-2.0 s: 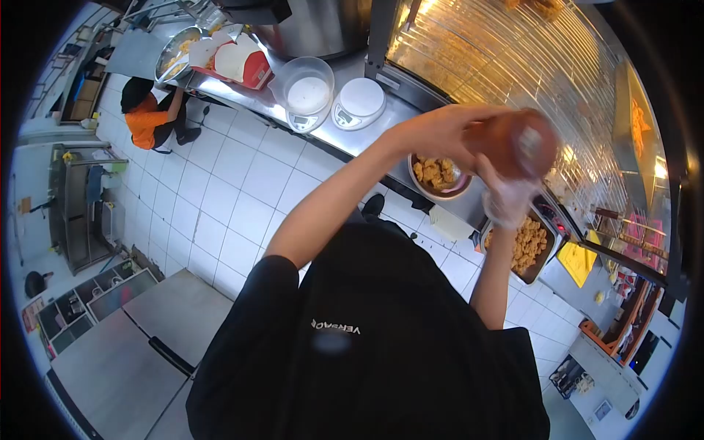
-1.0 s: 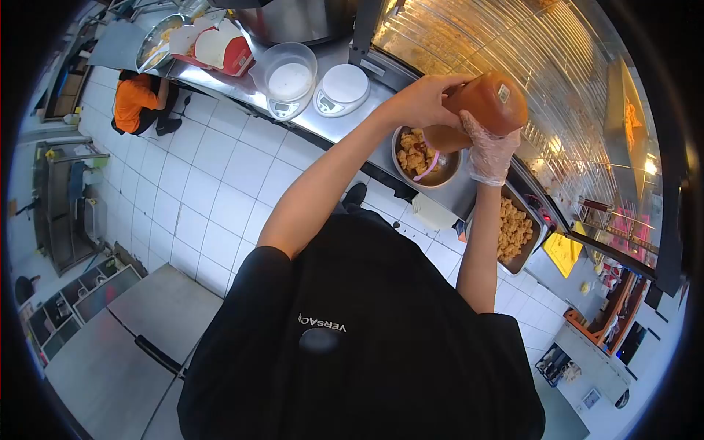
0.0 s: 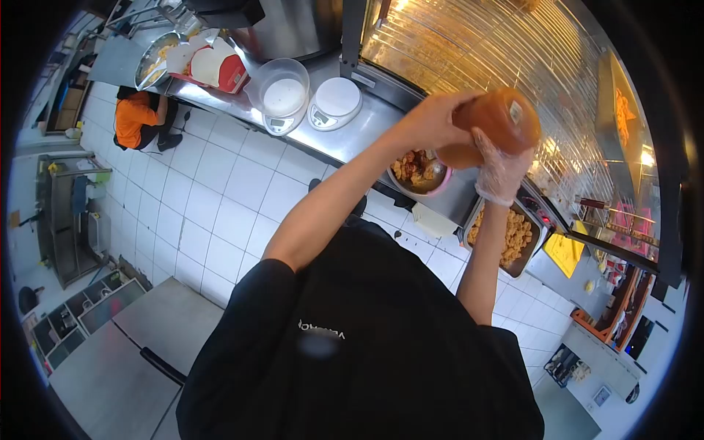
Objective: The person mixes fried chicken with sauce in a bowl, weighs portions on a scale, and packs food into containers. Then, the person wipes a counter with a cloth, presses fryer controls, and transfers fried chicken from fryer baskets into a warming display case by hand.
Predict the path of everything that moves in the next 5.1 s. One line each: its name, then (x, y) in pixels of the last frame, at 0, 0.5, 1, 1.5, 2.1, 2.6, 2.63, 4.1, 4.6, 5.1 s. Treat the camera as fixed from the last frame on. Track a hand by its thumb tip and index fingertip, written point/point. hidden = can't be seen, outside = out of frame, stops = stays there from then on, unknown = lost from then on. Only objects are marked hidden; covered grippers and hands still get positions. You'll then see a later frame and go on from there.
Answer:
sauce squeeze bottle with pink cap: (491, 130) (459, 109) (321, 115) (345, 145) (358, 125) stops
steel mixing bowl: (419, 169) (419, 169) (419, 169) (419, 169) (419, 169) (414, 153) (415, 152) (408, 155) stops
handful of sauced fried chicken: (414, 167) (414, 167) (414, 167) (405, 153) (403, 152) (409, 155) (409, 154) (398, 157) (397, 155) (404, 159)
left hand: (478, 140)/(484, 96) (449, 140)/(451, 77) (306, 110)/(308, 100) (331, 129)/(349, 129) (337, 137)/(370, 150) (399, 171)/(395, 173) stops
right hand: (478, 124)/(517, 107) (435, 119)/(480, 86) (420, 170)/(422, 142) (418, 167)/(420, 145) (409, 161)/(410, 136) (408, 159)/(415, 138) (410, 157)/(417, 135) (407, 162)/(405, 142) (409, 161)/(411, 141) (401, 157)/(405, 137)

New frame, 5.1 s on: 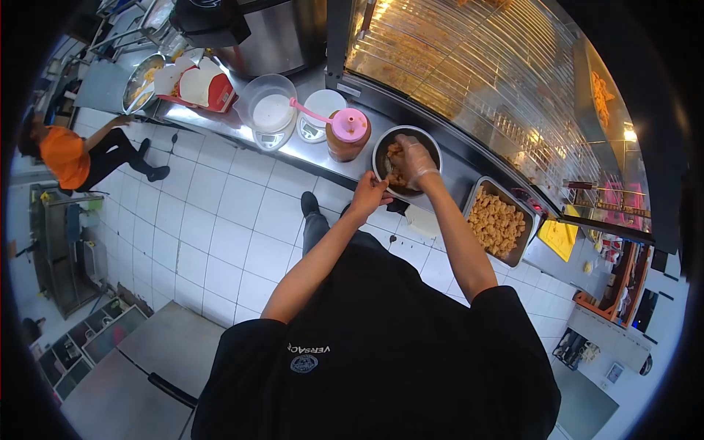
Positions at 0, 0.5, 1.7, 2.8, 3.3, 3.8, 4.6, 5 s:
handful of sauced fried chicken: (396, 163) (401, 147) (390, 159) (390, 165) (386, 160) (386, 162) (432, 154) (450, 164)
left hand: (387, 180)/(383, 180) (387, 178)/(384, 179) (385, 179)/(381, 179) (382, 177)/(378, 179) (383, 177)/(379, 179) (384, 178)/(380, 178) (377, 187)/(369, 187) (263, 171)/(260, 168)
right hand: (392, 162)/(393, 142) (406, 164)/(407, 143) (393, 163)/(396, 146) (395, 168)/(388, 147) (386, 173)/(388, 140) (388, 172)/(380, 152) (430, 150)/(430, 135) (443, 154)/(449, 135)

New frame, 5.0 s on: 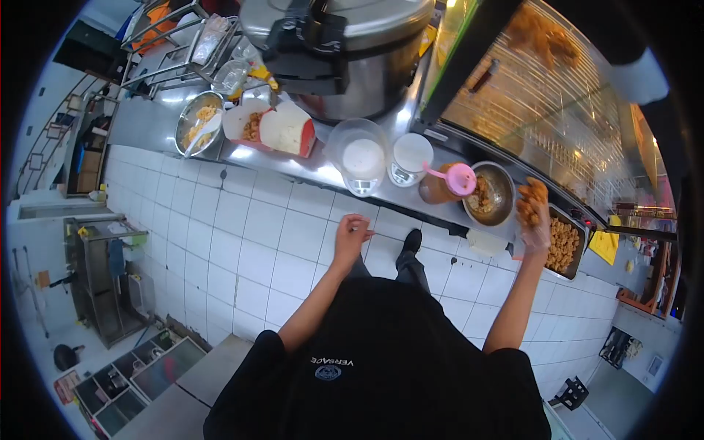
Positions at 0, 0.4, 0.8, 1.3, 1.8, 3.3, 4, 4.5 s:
handful of sauced fried chicken: (531, 203) (419, 166) (365, 149) (320, 138) (292, 132) stops
left hand: (370, 220)/(362, 217) (308, 164)/(274, 155) (307, 157)/(278, 146) (304, 154)/(281, 151) (315, 173)/(293, 168) (306, 209)/(297, 203) (268, 220)/(262, 218) (274, 207)/(266, 203)
right hand: (532, 200)/(533, 182) (388, 163)/(398, 124) (258, 135)/(262, 107) (276, 135)/(278, 127) (385, 208)/(385, 195) (523, 195)/(527, 182) (267, 123)/(263, 117) (274, 123)/(279, 119)

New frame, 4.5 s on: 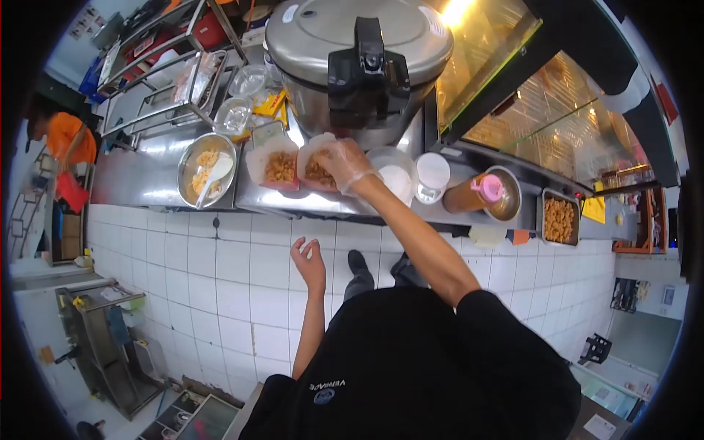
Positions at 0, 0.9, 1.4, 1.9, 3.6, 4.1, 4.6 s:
left hand: (317, 247)/(304, 244) (486, 249)/(482, 244) (527, 205)/(524, 206) (508, 185)/(504, 183) (521, 209)/(520, 200) (512, 242)/(507, 228) (513, 188)/(502, 160)
right hand: (320, 161)/(322, 157) (487, 239)/(483, 241) (527, 216)/(526, 210) (556, 231)/(549, 225) (645, 195)/(642, 187) (536, 210)/(535, 202) (487, 207)/(497, 170)

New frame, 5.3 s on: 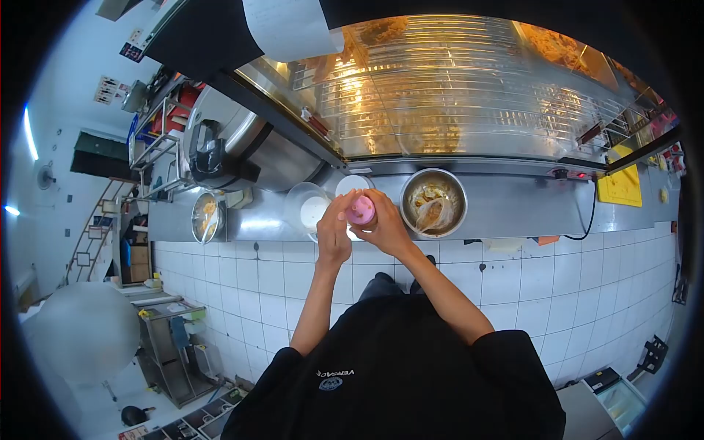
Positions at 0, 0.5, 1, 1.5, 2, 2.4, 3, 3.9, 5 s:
blue cloth: hidden hidden hidden hidden hidden hidden (150, 198) (150, 198) (132, 217)
left hand: (339, 210)/(353, 192) (343, 198)/(349, 196) (364, 179)/(357, 180) (374, 187)/(366, 182) (365, 183)/(359, 179) (328, 218)/(324, 215) (212, 309)/(212, 307) (168, 284)/(170, 285) (122, 227)/(125, 219)
right hand: (355, 227)/(366, 191) (357, 226)/(367, 194) (355, 230)/(366, 192) (356, 229)/(367, 191) (348, 225)/(359, 191) (352, 226)/(371, 191) (361, 271)/(373, 264) (147, 227)/(146, 220) (125, 220)/(129, 223)

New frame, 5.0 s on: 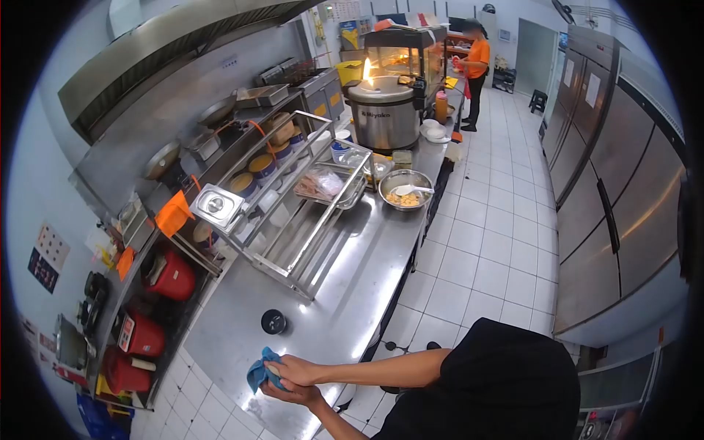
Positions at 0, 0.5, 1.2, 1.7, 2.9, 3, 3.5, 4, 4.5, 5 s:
blue cloth: (265, 372) (258, 407) (246, 387) hidden hidden hidden hidden hidden hidden hidden
left hand: (277, 379)/(263, 368) (237, 410)/(244, 398) (231, 388)/(239, 385) unknown
right hand: (268, 363)/(277, 377) (259, 411)/(235, 388) (283, 371)/(274, 378) unknown

